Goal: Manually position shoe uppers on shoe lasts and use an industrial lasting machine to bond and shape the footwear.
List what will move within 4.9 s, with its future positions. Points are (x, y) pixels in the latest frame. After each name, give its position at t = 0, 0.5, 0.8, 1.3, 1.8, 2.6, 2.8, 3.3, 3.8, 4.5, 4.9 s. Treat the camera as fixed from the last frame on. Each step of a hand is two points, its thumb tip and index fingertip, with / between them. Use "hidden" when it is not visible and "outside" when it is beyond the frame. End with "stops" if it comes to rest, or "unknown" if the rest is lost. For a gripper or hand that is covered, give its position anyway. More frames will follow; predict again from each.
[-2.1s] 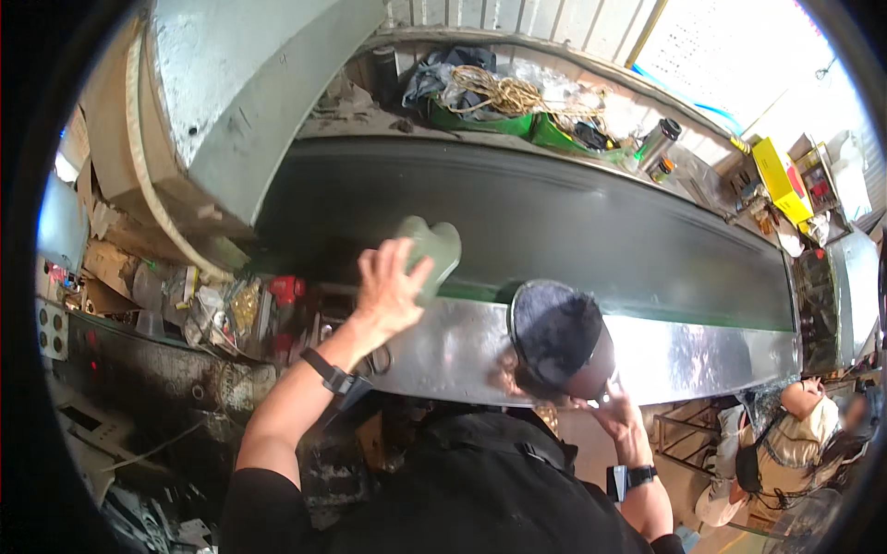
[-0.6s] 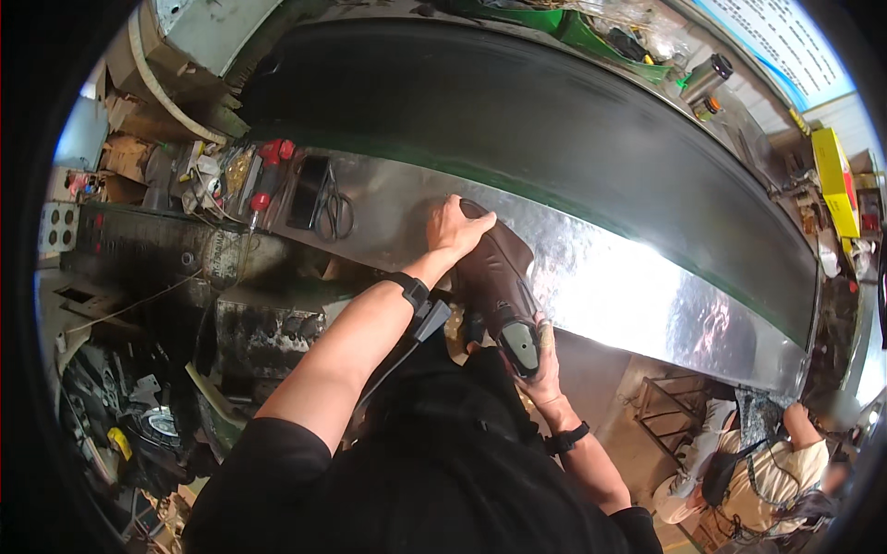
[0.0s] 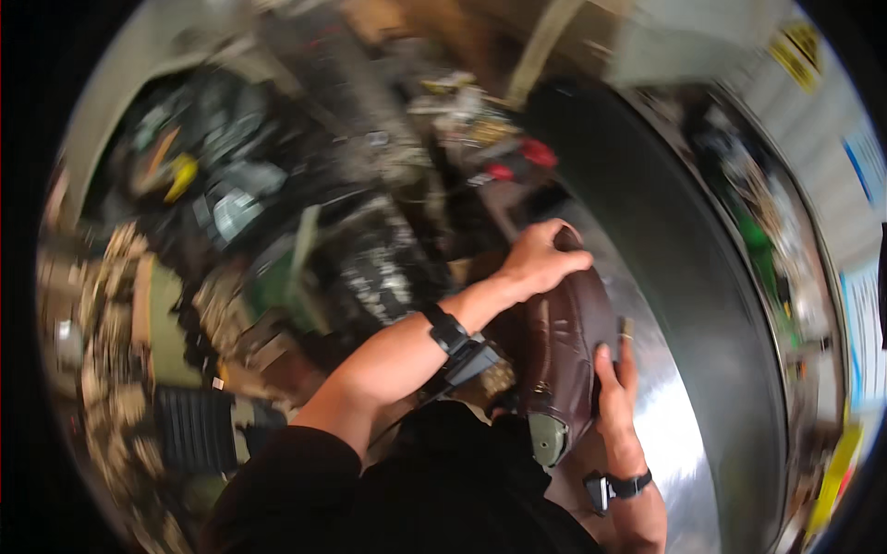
brown leather shoe upper: (565, 339) (215, 281) (195, 257) (222, 237) (236, 237) (237, 240) (237, 240) (237, 240) (237, 240) (237, 240) (229, 243)
green shoe last: (549, 432) (190, 360) (172, 302) (209, 283) (223, 291) (223, 293) (223, 293) (223, 293) (223, 293) (223, 293) (213, 286)
left hand: (584, 260)/(573, 249) (203, 247)/(230, 238) (208, 271)/(223, 257) (236, 260)/(250, 251) (253, 263)/(265, 254) (259, 334)/(261, 334) (232, 301)/(229, 286) (233, 285)/(226, 272) (229, 280)/(225, 274) (226, 290)/(232, 291) (256, 283)/(215, 264)
right hand: (598, 348)/(619, 330) (300, 264)/(302, 266) (264, 246)/(264, 240) (277, 236)/(281, 230) (277, 228)/(281, 225) (396, 239)/(414, 231) (358, 232)/(376, 218) (327, 265)/(329, 240) (323, 265)/(327, 244) (317, 261)/(317, 250) (316, 260)/(319, 250)

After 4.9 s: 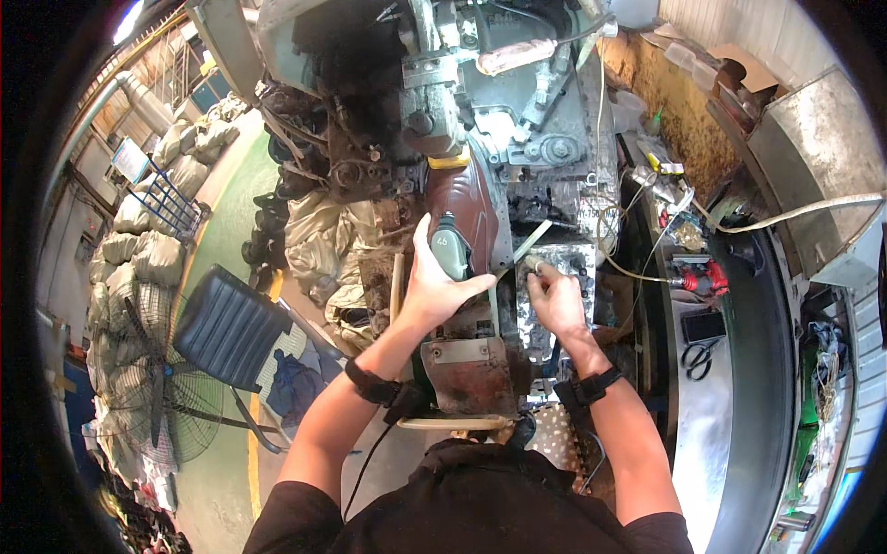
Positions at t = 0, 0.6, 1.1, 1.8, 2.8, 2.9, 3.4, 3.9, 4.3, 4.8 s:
brown leather shoe upper: (464, 208) (461, 204) (452, 197) (449, 205) (611, 439) (627, 475) outside stops
green shoe last: (449, 252) (448, 252) (469, 248) (471, 257) (613, 505) (642, 518) outside stops
black leather shoe upper: hidden hidden hidden hidden (755, 278) (755, 278) (755, 278) (755, 278) (755, 278) (690, 417)
left hand: (473, 268)/(425, 215) (476, 276)/(428, 218) (497, 273)/(444, 217) (402, 258)/(397, 242) (656, 387)/(658, 391) (665, 417)/(661, 419) (626, 418)/(622, 414) (723, 385)/(722, 384) (745, 291)/(760, 286) (735, 263)/(742, 245)
right hand: (533, 277)/(534, 267) (541, 274)/(541, 266) (545, 273)/(550, 256) (446, 282)/(508, 222) (611, 535)/(674, 528) (655, 543)/(675, 532) outside (641, 503)/(677, 489) (668, 511)/(687, 515) (719, 447)/(705, 459)

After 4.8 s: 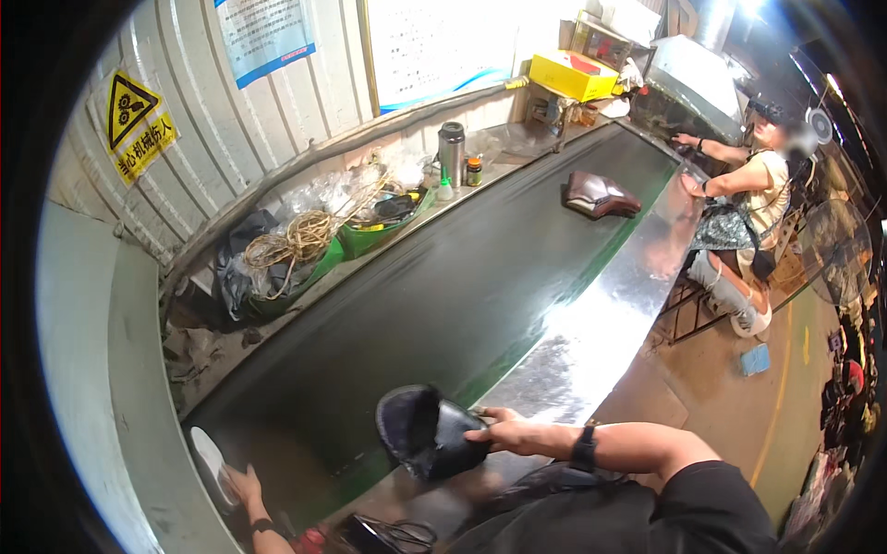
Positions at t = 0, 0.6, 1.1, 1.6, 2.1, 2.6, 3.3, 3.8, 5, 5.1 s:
black leather shoe upper: (431, 434) (497, 387) (545, 380) (528, 432) (524, 441) (530, 473) outside hidden hidden hidden
green shoe last: (213, 465) (238, 462) (496, 450) (595, 445) (589, 447) (615, 486) hidden hidden hidden hidden
left hand: (248, 469)/(225, 466) (272, 480)/(241, 487) (532, 466)/(542, 451) (468, 407)/(473, 409) (475, 418)/(465, 432) (476, 464)/(464, 467) unknown
right hand: (466, 432)/(473, 409) (566, 385)/(548, 369) (607, 360)/(586, 366) (601, 458)/(591, 445) (588, 463)/(584, 409) (586, 457)/(550, 415) outside unknown

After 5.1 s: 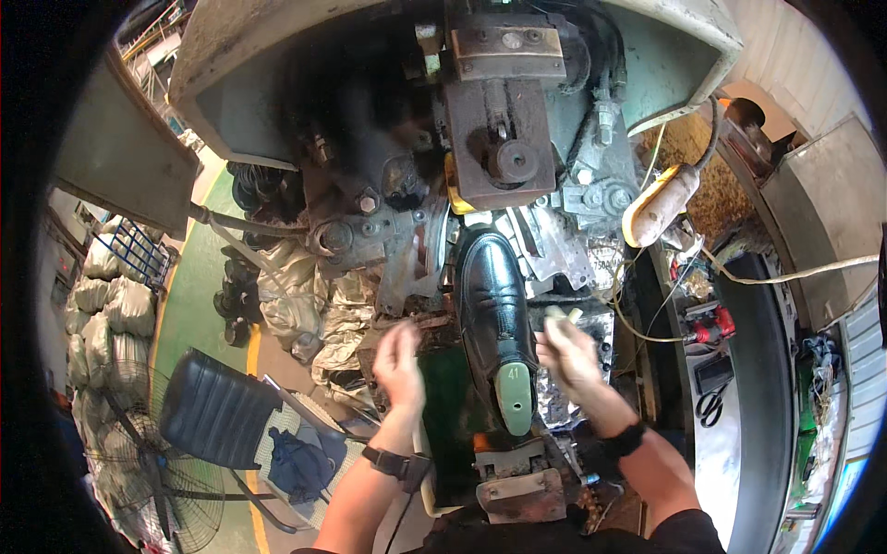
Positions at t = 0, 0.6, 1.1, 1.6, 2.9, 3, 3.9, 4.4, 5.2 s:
black leather shoe upper: (493, 305) (493, 305) (493, 305) (493, 305) (493, 321) (500, 323) (493, 354) (479, 340) (487, 320)
green shoe last: (514, 396) (514, 396) (514, 396) (514, 396) (485, 361) (493, 364) hidden hidden (496, 366)
left hand: (407, 337)/(403, 327) (349, 399)/(348, 394) (355, 393)/(363, 395) (381, 370)/(373, 351) (497, 358)/(453, 300) (500, 354)/(471, 303) (506, 327)/(486, 324) (486, 316)/(476, 309) (407, 362)/(414, 353)
right hand: (555, 323)/(553, 313) (631, 376)/(643, 360) (607, 412)/(608, 411) (610, 392)/(609, 382) (551, 385)/(550, 369) (550, 386)/(549, 372) (544, 388)/(543, 374) (538, 389)/(538, 376) (572, 376)/(578, 348)

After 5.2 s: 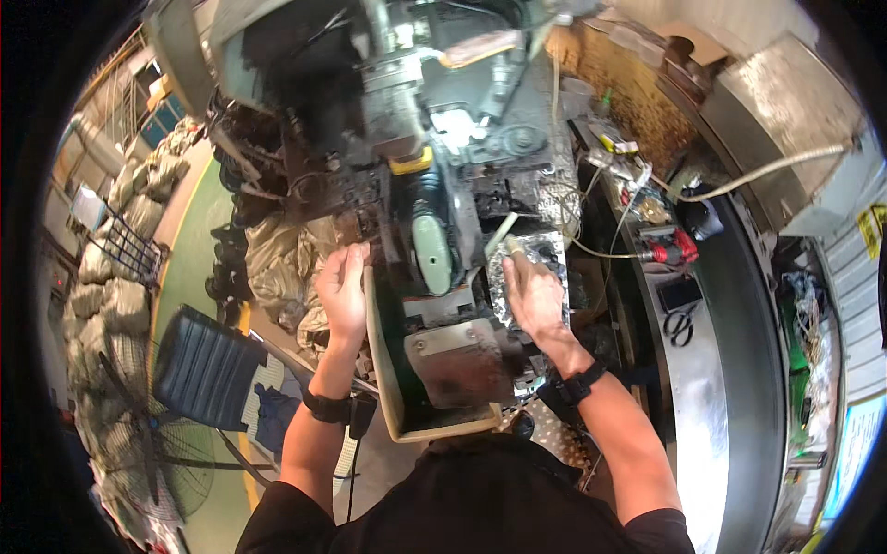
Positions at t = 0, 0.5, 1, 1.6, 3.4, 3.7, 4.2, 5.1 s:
black leather shoe upper: (421, 211) (431, 196) (502, 339) (680, 426) hidden hidden hidden hidden
green shoe last: (432, 253) (449, 235) (537, 442) (700, 446) hidden hidden hidden hidden
black leather shoe upper: (697, 219) (697, 219) (697, 219) (697, 219) (726, 393) (738, 412) (715, 458) (670, 433)
green shoe last: hidden hidden hidden (762, 257) (701, 202) (710, 219) (776, 372) (708, 467)
left hand: (354, 248)/(361, 244) (366, 247)/(376, 243) (493, 305)/(491, 267) (648, 357)/(644, 369) (674, 213)/(670, 188) (677, 233)/(674, 206) (703, 406)/(723, 410) (708, 386)/(695, 388)
right hand: (504, 260)/(511, 240) (425, 257)/(480, 189) (517, 431)/(586, 377) (698, 464)/(713, 451) (732, 422)/(727, 438) (740, 454)/(731, 450) (704, 506)/(697, 493) (662, 466)/(707, 482)

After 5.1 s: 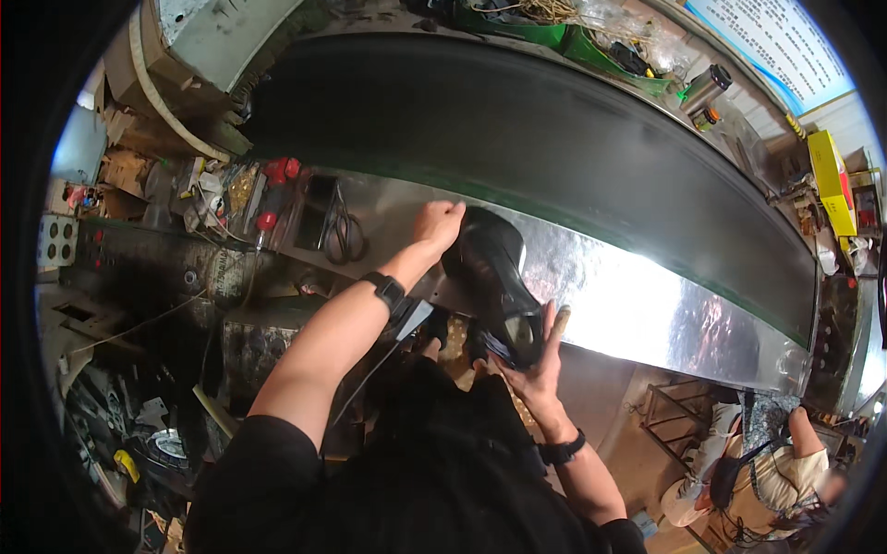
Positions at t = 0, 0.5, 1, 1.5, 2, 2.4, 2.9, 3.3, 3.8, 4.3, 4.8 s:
black leather shoe upper: (493, 277) (492, 294) (331, 369) (208, 490) (178, 474) (182, 457) stops
green shoe last: (518, 337) (521, 360) (345, 512) outside (188, 530) (196, 504) (210, 493) stops
left hand: (463, 204)/(457, 221) (480, 234)/(459, 227) (266, 317)/(258, 304) (179, 495)/(178, 478) (191, 484)/(194, 474) (201, 467)/(199, 454) (211, 453)/(213, 447) (203, 457)/(206, 445) (274, 477)/(262, 477) (318, 475)/(329, 476) (263, 489)/(254, 490)
right hand: (495, 352)/(568, 308) (509, 369)/(544, 326) (360, 356)/(367, 308) (217, 469)/(215, 464) (192, 450)/(189, 444) (198, 433)/(196, 423) (196, 424)/(193, 415) (195, 422)/(197, 418) (235, 354)/(241, 340) (243, 364)/(249, 350) (237, 386)/(242, 365)

